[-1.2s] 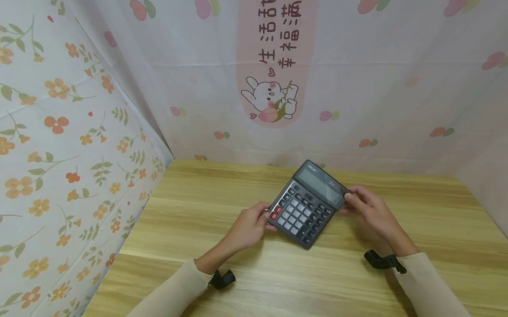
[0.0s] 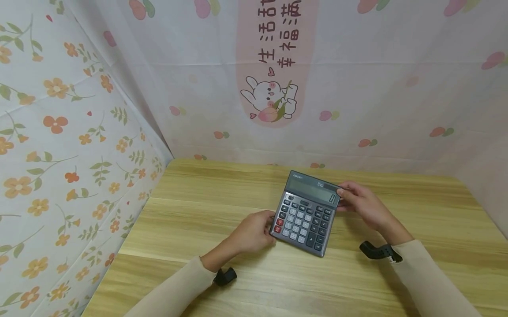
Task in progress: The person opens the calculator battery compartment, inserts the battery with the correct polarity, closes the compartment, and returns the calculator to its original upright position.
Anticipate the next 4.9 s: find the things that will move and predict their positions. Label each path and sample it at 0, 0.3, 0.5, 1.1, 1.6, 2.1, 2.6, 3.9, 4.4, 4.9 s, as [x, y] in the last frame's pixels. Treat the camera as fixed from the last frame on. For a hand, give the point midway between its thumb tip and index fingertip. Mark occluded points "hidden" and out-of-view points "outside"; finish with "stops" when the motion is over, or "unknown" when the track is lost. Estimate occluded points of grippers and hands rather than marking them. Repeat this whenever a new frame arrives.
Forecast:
left hand: [278, 230] [279, 235] [278, 235] [280, 235] [283, 236] [285, 236] [285, 237] [286, 237] [286, 236] [288, 230]

